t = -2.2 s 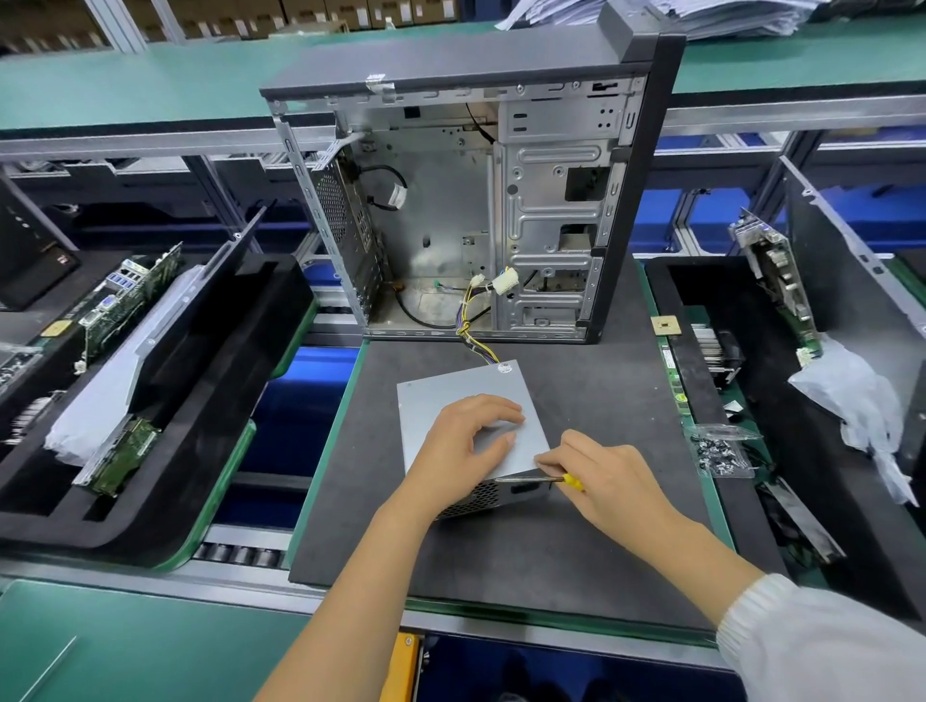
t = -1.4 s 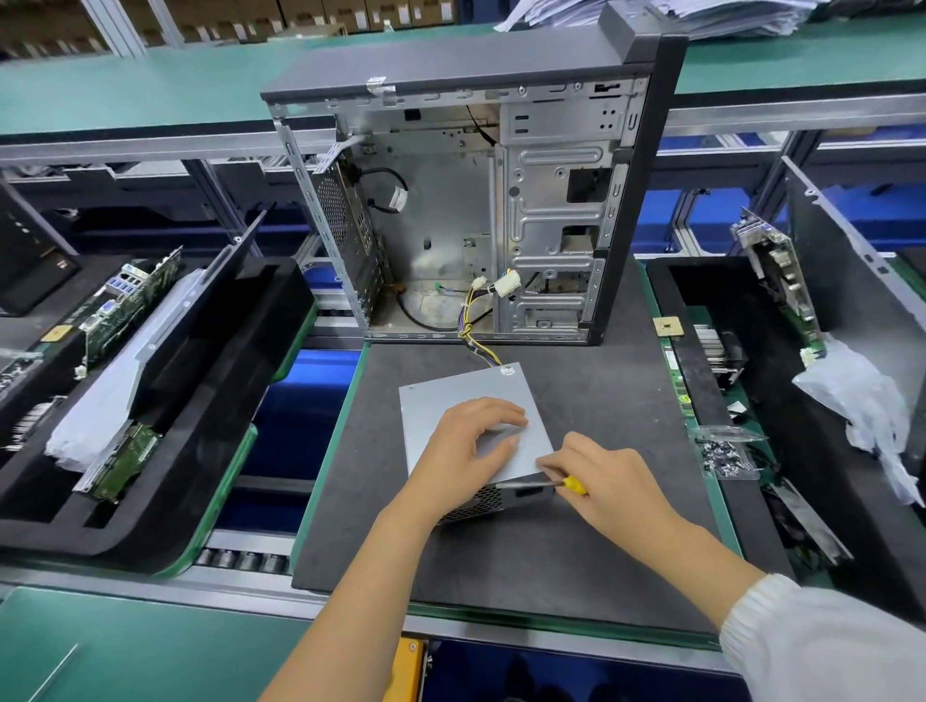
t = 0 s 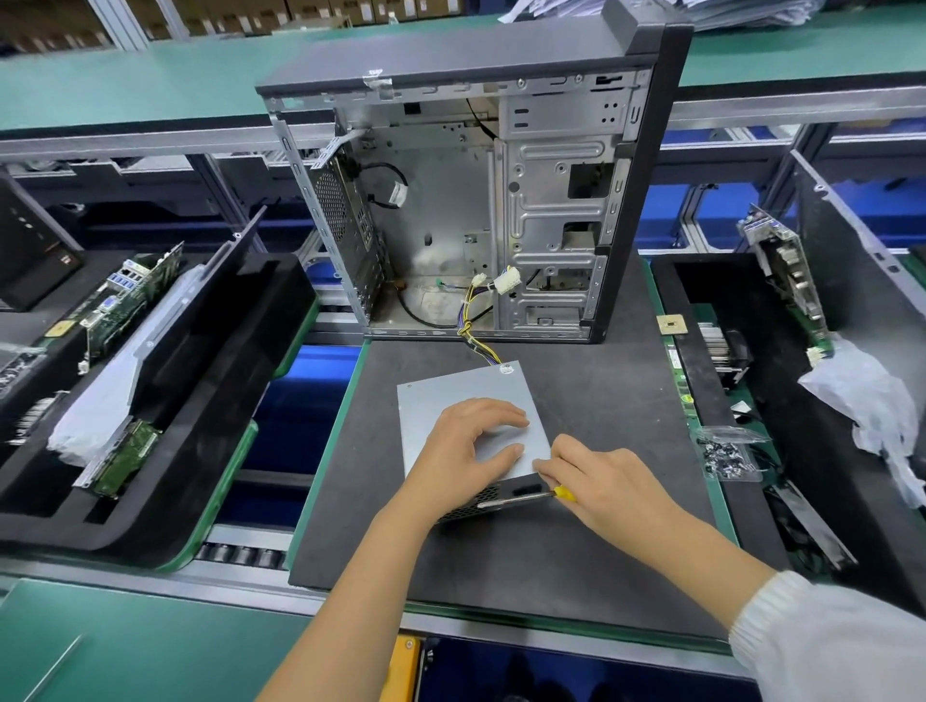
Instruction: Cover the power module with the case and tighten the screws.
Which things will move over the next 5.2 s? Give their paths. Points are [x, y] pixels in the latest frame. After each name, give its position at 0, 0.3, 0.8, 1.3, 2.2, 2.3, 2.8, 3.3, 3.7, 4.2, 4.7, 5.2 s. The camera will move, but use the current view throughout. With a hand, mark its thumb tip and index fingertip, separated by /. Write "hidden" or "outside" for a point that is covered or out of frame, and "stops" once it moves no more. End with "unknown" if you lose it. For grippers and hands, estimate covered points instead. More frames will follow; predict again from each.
yellow and black screwdriver: [561, 492] [575, 491] [567, 504] [574, 499] [588, 470] [590, 460] [580, 397] [561, 403] [559, 397] [565, 397] [591, 375] [555, 336]
small silver screw: hidden hidden hidden hidden [539, 464] [541, 451] [529, 386] [477, 374] [480, 378] [485, 381] [515, 406] [476, 386]
left hand: [520, 442]/[526, 422] [533, 464]/[536, 434] [535, 463]/[540, 436] [535, 463]/[539, 432] [534, 461]/[541, 433] [529, 437]/[535, 425] [533, 391]/[548, 398] [477, 382]/[475, 382] [480, 387]/[480, 382] [484, 389]/[484, 386] [510, 411]/[511, 412] [474, 393]/[476, 395]
right hand: [555, 481]/[554, 476] [559, 484]/[541, 471] [562, 480]/[540, 463] [549, 484]/[536, 463] [544, 464]/[540, 464] [547, 452]/[544, 454] [537, 389]/[529, 384] [546, 414]/[541, 393] [559, 403]/[539, 391] [565, 402]/[543, 391] [580, 378]/[564, 367] [569, 336]/[569, 319]

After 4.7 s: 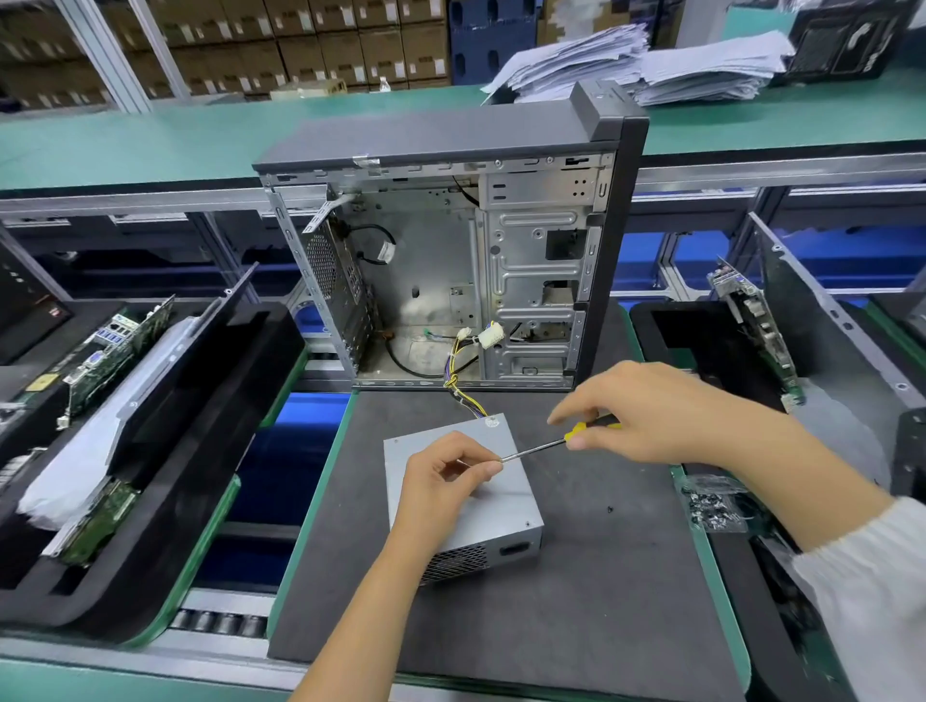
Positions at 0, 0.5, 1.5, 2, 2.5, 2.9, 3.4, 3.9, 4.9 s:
yellow and black screwdriver: [573, 433] [535, 398] [546, 451] [542, 464] [539, 466] [538, 468] [535, 471] stops
small silver screw: [501, 462] [461, 443] [527, 522] [528, 526] [526, 529] [525, 531] [525, 532] hidden hidden
left hand: [496, 466]/[497, 469] [460, 450]/[462, 453] [537, 537]/[532, 491] [532, 536]/[537, 500] [531, 534]/[538, 498] [531, 534]/[538, 498] [538, 531]/[538, 497] [542, 495]/[542, 491] [540, 494]/[537, 488]
right hand: [562, 436]/[547, 424] [548, 398]/[548, 380] [529, 420]/[550, 422] [524, 437]/[546, 434] [522, 437]/[544, 435] [521, 440]/[541, 436] [516, 445]/[542, 438] [497, 439]/[507, 393] [494, 445]/[536, 414]

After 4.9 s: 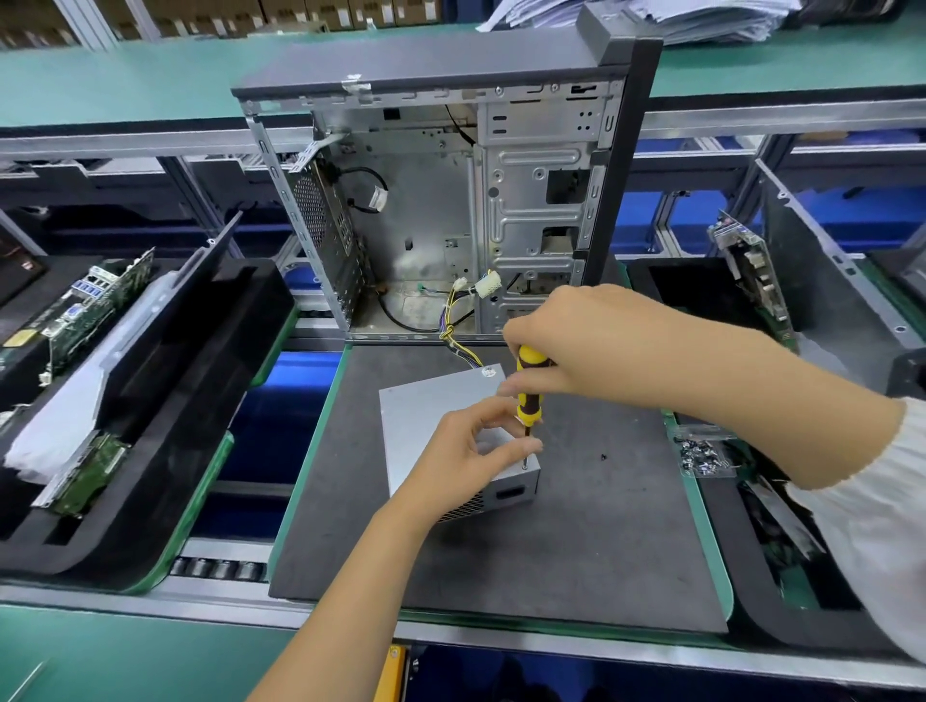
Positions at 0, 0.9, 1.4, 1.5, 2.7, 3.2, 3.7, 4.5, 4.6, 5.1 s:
yellow and black screwdriver: [530, 407] [527, 400] [535, 416] [547, 411] [524, 406] [539, 400] [540, 398] [621, 396] [616, 399] [524, 339]
left hand: [538, 437]/[534, 431] [532, 424]/[541, 429] [545, 441]/[540, 427] [542, 437]/[544, 431] [531, 434]/[537, 437] [541, 439]/[532, 438] [542, 439]/[532, 436] [530, 450]/[533, 440] [534, 437]/[534, 433] [491, 361]/[498, 360]
right hand: [494, 384]/[536, 354] [522, 375]/[493, 356] [520, 391]/[517, 377] [522, 366]/[532, 354] [534, 404]/[501, 397] [566, 366]/[525, 369] [556, 362]/[540, 362] [614, 378]/[619, 362] [604, 385]/[609, 365] [504, 336]/[501, 333]

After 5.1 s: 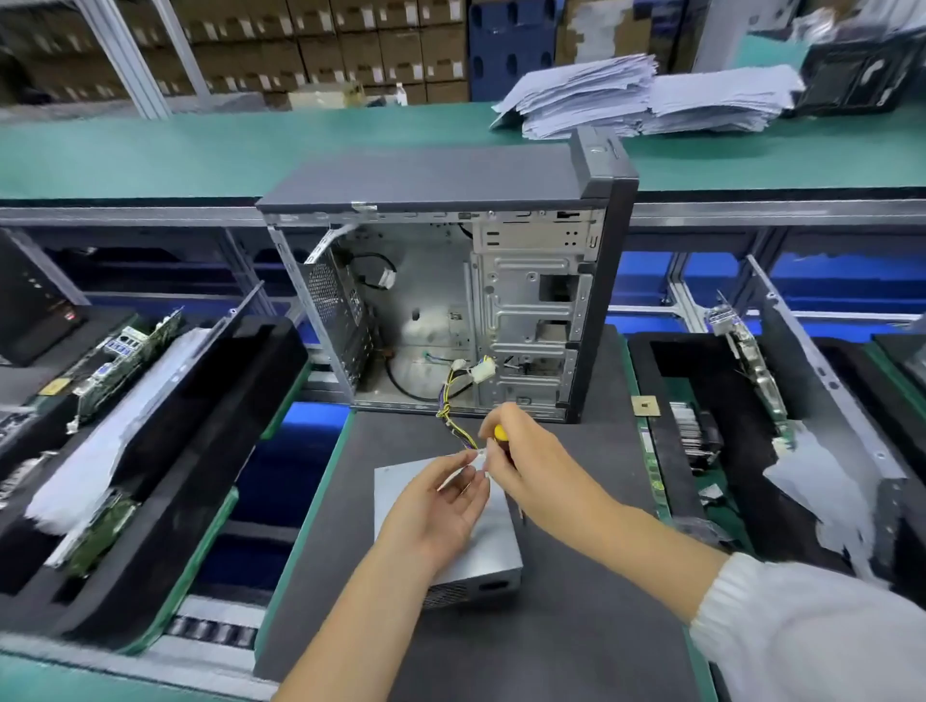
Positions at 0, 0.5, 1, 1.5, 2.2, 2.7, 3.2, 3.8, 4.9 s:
yellow and black screwdriver: [503, 446] [562, 502] [557, 500] [526, 508] [516, 578] [509, 575] [521, 615] [410, 582] [356, 551]
small silver screw: [479, 453] [422, 473] [408, 493] [385, 508] [383, 577] [381, 577] [379, 591] [376, 588] [383, 598]
left hand: [473, 461]/[480, 460] [430, 479]/[437, 479] [410, 500]/[422, 501] [384, 510]/[402, 514] [377, 574]/[375, 563] [376, 574]/[374, 563] [383, 594]/[375, 584] [379, 594]/[381, 586] [379, 596]/[383, 588]
right hand: [485, 442]/[481, 439] [432, 491]/[439, 486] [428, 490]/[419, 498] [430, 513]/[414, 519] [436, 611]/[410, 593] [446, 601]/[412, 588] [403, 627]/[384, 584] [383, 582]/[371, 552] [350, 516]/[351, 502]

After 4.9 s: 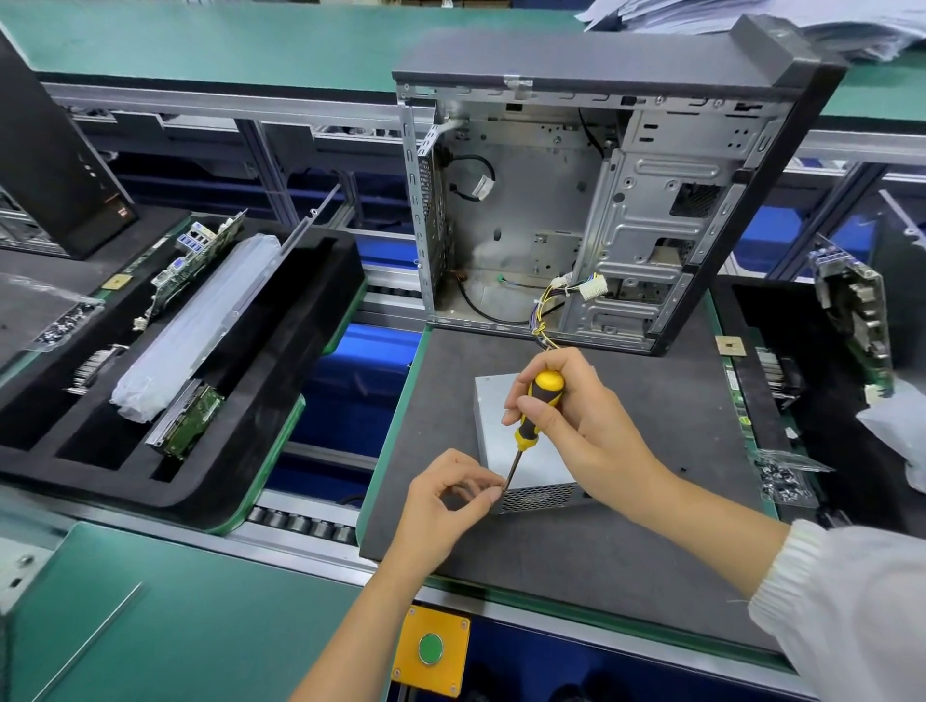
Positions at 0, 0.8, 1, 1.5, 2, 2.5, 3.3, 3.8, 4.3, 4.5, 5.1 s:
yellow and black screwdriver: [528, 431] [528, 430] [528, 434] [526, 436] [519, 426] [513, 432] [519, 429] [508, 428] stops
left hand: [497, 490]/[504, 482] [498, 486]/[505, 482] [499, 487]/[504, 481] [502, 490]/[503, 480] [503, 485]/[504, 479] [513, 457]/[516, 454] [518, 451]/[527, 442] [518, 450]/[507, 455] [520, 453]/[505, 457] [511, 450]/[514, 455] [515, 460]/[522, 455]
right hand: [521, 397]/[521, 384] [527, 396]/[526, 382] [526, 404]/[525, 389] [514, 412]/[520, 397] [491, 413]/[518, 377] [490, 404]/[494, 373] [498, 391]/[495, 376] [517, 397]/[492, 393] [525, 386]/[491, 381] [491, 398]/[523, 375] [508, 394]/[512, 386]

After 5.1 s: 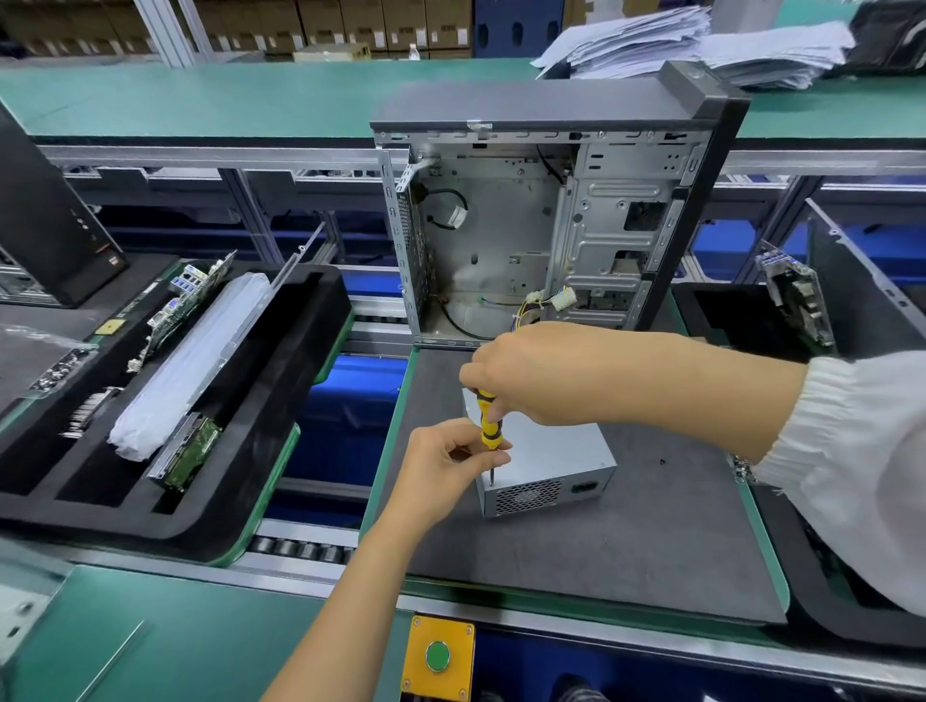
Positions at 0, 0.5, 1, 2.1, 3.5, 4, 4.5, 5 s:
right hand: [491, 393]/[493, 384] [499, 389]/[464, 396] [452, 405]/[522, 376] [503, 386]/[480, 388] [507, 393]/[477, 399] [464, 392]/[499, 384] [457, 413]/[523, 384] [471, 413]/[514, 384]

